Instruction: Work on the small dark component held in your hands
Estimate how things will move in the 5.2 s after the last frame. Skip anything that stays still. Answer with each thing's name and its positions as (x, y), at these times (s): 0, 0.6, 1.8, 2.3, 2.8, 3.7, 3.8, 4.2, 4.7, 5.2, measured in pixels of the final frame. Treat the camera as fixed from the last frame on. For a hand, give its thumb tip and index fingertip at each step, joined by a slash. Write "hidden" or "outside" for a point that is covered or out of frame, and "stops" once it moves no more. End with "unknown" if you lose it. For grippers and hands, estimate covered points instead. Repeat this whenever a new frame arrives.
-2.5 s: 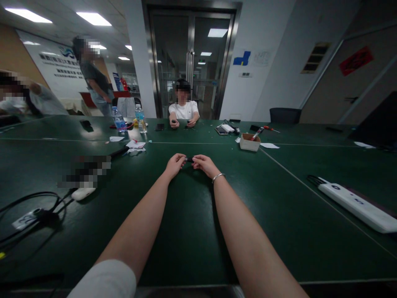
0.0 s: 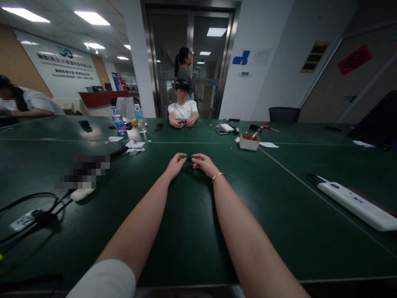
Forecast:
left hand: (184, 157)/(186, 157) (183, 157)/(186, 157) (186, 160)/(185, 158) (186, 159)/(185, 158) (185, 158)/(184, 158) (186, 158)/(184, 158) (185, 158)/(183, 158) (185, 158)/(183, 157) (184, 154)/(182, 166) (182, 154)/(181, 165)

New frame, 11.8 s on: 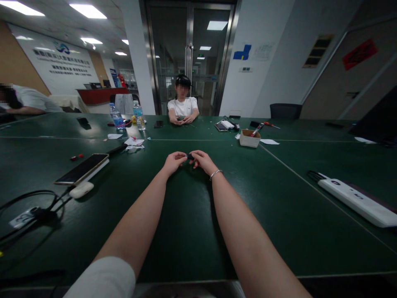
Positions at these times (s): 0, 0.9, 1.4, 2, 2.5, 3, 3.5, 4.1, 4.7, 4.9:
left hand: (188, 159)/(186, 156) (188, 157)/(186, 156) (188, 157)/(185, 156) (187, 156)/(184, 155) (187, 155)/(185, 155) (186, 154)/(185, 163) (187, 156)/(185, 157) (185, 154)/(185, 162) stops

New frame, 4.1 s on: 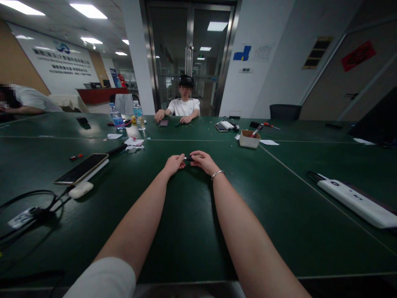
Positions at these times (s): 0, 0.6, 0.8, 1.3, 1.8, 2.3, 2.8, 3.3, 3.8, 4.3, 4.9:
left hand: (185, 154)/(185, 162) (182, 153)/(183, 162) (183, 153)/(183, 162) (183, 153)/(184, 162) (183, 153)/(184, 162) (185, 155)/(184, 156) stops

